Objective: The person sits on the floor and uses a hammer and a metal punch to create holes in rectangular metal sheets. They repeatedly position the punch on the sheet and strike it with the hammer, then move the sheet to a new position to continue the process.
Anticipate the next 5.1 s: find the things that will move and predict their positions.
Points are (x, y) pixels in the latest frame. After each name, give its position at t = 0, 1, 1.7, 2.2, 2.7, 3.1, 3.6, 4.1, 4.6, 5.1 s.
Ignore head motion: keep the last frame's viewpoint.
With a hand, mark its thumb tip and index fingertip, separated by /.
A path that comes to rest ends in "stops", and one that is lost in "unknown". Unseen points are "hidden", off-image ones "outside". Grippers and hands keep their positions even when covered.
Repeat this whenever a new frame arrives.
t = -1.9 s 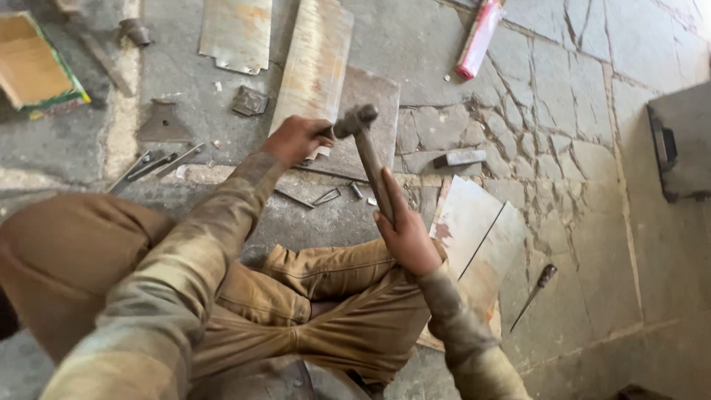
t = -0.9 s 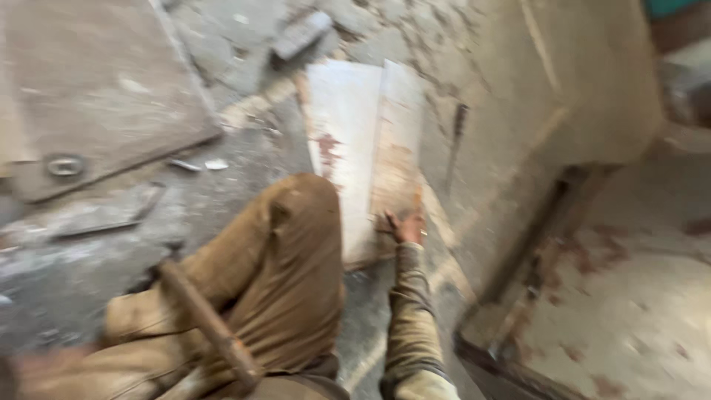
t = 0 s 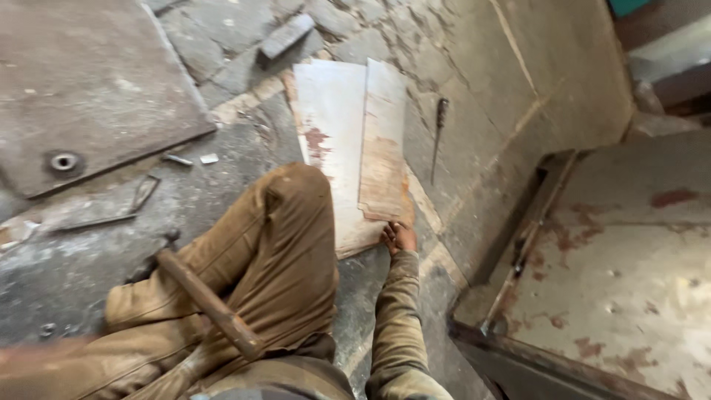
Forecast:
ball-peen hammer with wooden handle: (203, 298) (203, 298) (203, 298) (203, 298) (203, 298) (203, 298) (203, 298) (204, 278) (208, 283) (161, 205)
slim metal punch: hidden hidden (21, 126) (38, 187) (14, 150) (22, 147) outside outside outside (51, 102)
narrow notched metal sheet: (383, 139) (388, 141) (44, 31) outside (5, 34) (1, 30) outside stops
right hand: (394, 216)/(394, 213) (393, 195)/(404, 193) (156, 100)/(153, 95) (161, 85)/(161, 79) (140, 119)/(147, 110) (138, 120)/(151, 112) (158, 120)/(166, 118) (214, 264)/(214, 229) (218, 271)/(208, 250) (216, 220)/(210, 163)

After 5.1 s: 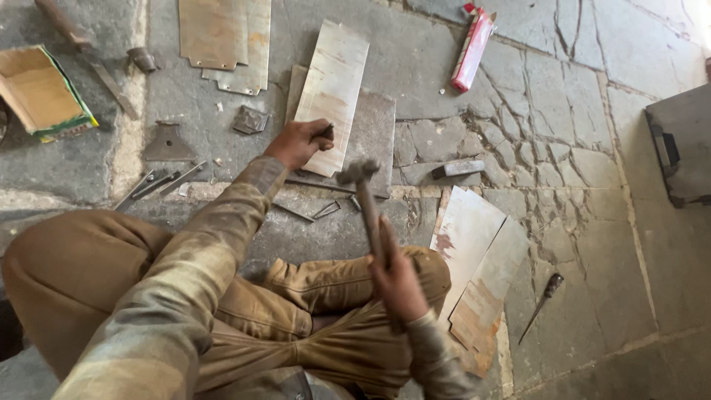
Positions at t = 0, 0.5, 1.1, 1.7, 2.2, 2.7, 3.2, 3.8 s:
ball-peen hammer with wooden handle: (372, 228) (398, 156) (336, 264) (318, 297) (318, 297) (318, 297) (362, 238) (470, 134)
slim metal punch: (324, 133) (324, 134) (318, 141) (274, 103) (291, 114) (295, 118) (322, 129) (327, 134)
narrow notched metal sheet: (331, 94) (331, 94) (331, 94) (322, 89) (320, 83) stops
left hand: (331, 140)/(328, 134) (333, 146)/(329, 138) (326, 146)/(322, 142) (276, 83)/(273, 84) (299, 99)/(295, 101) (305, 103)/(300, 105) (335, 144)/(326, 131) (336, 147)/(332, 138)
right hand: (372, 256)/(390, 217) (393, 201)/(413, 154) (331, 269)/(339, 237) (337, 164)/(336, 163) (315, 161)/(322, 161) (320, 275)/(318, 261) (353, 272)/(372, 231) (420, 201)/(459, 151)

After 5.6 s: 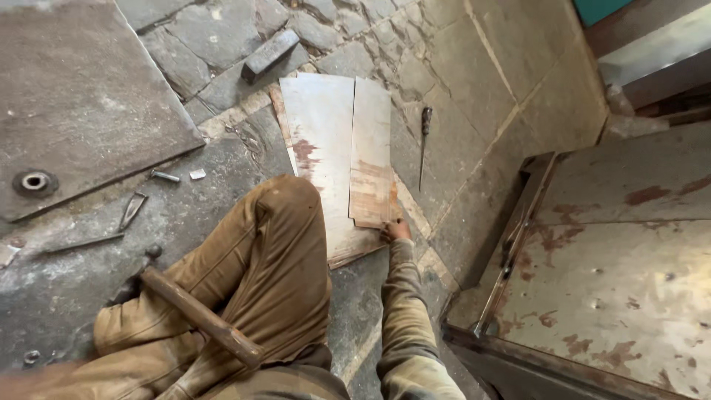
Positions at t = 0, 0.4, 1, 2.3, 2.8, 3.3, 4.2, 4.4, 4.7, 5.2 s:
ball-peen hammer with wooden handle: (196, 314) (196, 314) (196, 314) (196, 314) (196, 314) (209, 302) (39, 170) (162, 216) (212, 280) (222, 294)
slim metal punch: hidden hidden outside outside outside outside (21, 133) outside outside outside
narrow notched metal sheet with rust bands: (371, 153) (378, 152) (156, 12) outside outside outside outside outside outside outside
right hand: (385, 218)/(389, 212) (391, 206)/(388, 208) (217, 133)/(221, 125) (109, 149)/(114, 149) (111, 151)/(116, 151) (195, 296)/(190, 258) (137, 190)/(82, 121) (184, 238)/(160, 186) (196, 254)/(190, 249) (114, 139)/(121, 137)

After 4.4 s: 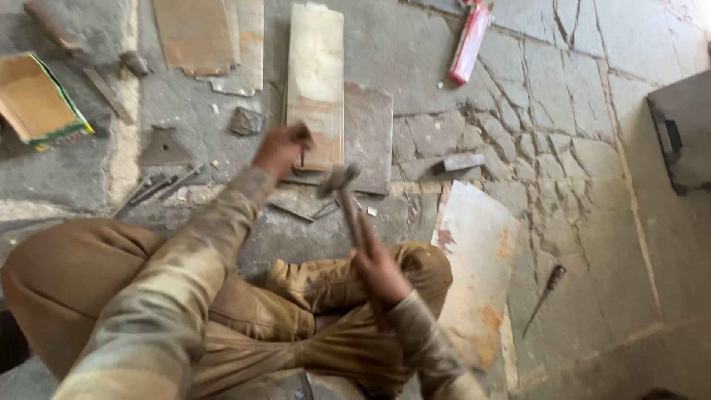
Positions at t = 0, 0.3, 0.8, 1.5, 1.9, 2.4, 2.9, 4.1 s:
ball-peen hammer with wooden handle: (355, 228) (325, 293) (320, 309) (320, 309) (320, 309) (349, 260) (452, 154) (309, 310)
slim metal punch: (302, 142) (296, 127) (257, 108) (273, 126) (275, 128) (319, 138) (320, 140) (224, 169)
narrow notched metal sheet with rust bands: (315, 86) (315, 86) (302, 89) (301, 91) (304, 88) (304, 88) (304, 88) (300, 96)
left hand: (313, 140)/(311, 143) (303, 118)/(300, 121) (255, 86)/(259, 86) (276, 112)/(271, 109) (280, 113)/(276, 111) (321, 145)/(325, 145) (321, 149)/(326, 146) (247, 143)/(237, 155)
right hand: (351, 250)/(362, 210) (330, 267)/(327, 261) (328, 166)/(329, 166) (314, 168)/(318, 166) (325, 283)/(323, 261) (341, 281)/(348, 250) (417, 202)/(429, 181) (428, 326)/(431, 316)

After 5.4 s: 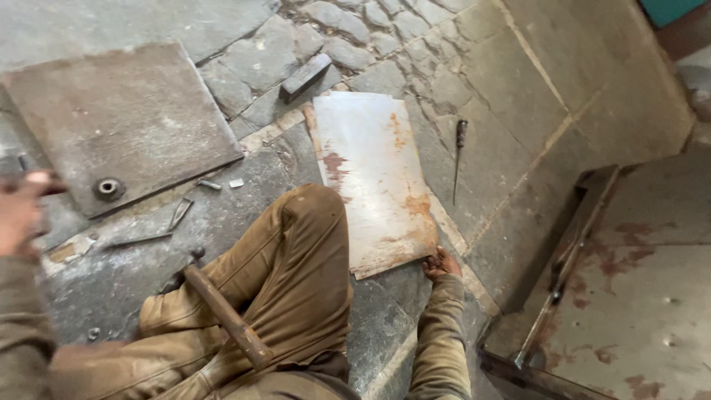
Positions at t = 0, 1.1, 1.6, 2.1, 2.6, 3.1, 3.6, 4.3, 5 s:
ball-peen hammer with wooden handle: (222, 311) (222, 311) (222, 311) (222, 311) (222, 311) (222, 311) (231, 271) (188, 39) (201, 192)
slim metal punch: (24, 178) (144, 160) (15, 193) (23, 175) (37, 190) outside outside (60, 136) (32, 173)
wide rust-stained metal sheet: (374, 181) (150, 55) (64, 46) (87, 73) (106, 87) (70, 88) stops
rectangular steel block: (306, 77) (306, 77) (287, 62) (343, 162) (372, 296) stops
left hand: (17, 190)/(23, 185) (151, 124)/(153, 143) (13, 158)/(13, 159) (43, 175)/(34, 175) (56, 189)/(35, 191) outside outside (72, 143)/(75, 136) (46, 163)/(57, 155)
right hand: (436, 239)/(432, 239) (177, 148)/(189, 124) (300, 74)/(289, 57) (367, 166)/(378, 155) (401, 247)/(411, 244) (248, 289)/(243, 257) (222, 275)/(219, 264) (182, 160)/(178, 104) (192, 228)/(153, 177)

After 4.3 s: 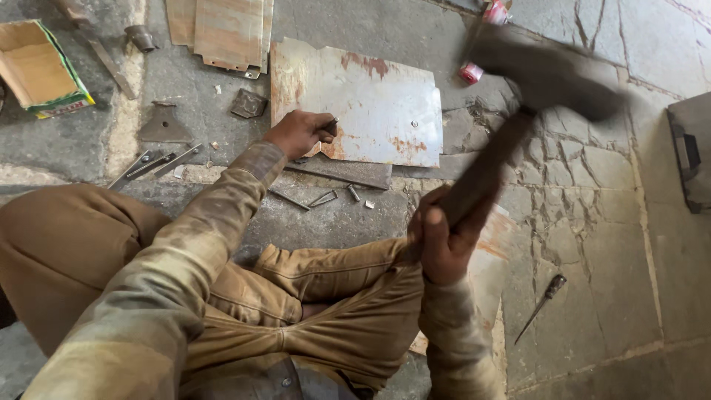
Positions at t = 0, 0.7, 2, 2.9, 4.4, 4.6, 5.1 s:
ball-peen hammer with wooden handle: (494, 156) (361, 215) (309, 311) (322, 294) (325, 282) (310, 311) (310, 311)
slim metal punch: (327, 126) (295, 133) (207, 126) (277, 127) (273, 111) (255, 188) (210, 144)
wide rust-stained metal sheet: (355, 104) (355, 104) (322, 113) (324, 108) (324, 108) (321, 111) (279, 90)
left hand: (328, 134)/(332, 131) (308, 134)/(314, 134) (222, 126)/(214, 129) (275, 111)/(271, 110) (283, 98)/(288, 97) (248, 144)/(246, 156) (187, 100)/(192, 109)
right hand: (434, 212)/(455, 180) (355, 238)/(367, 191) (395, 185)/(390, 185) (326, 288)/(318, 277) (330, 283)/(327, 261) (393, 211)/(400, 199) (359, 183)/(359, 181)

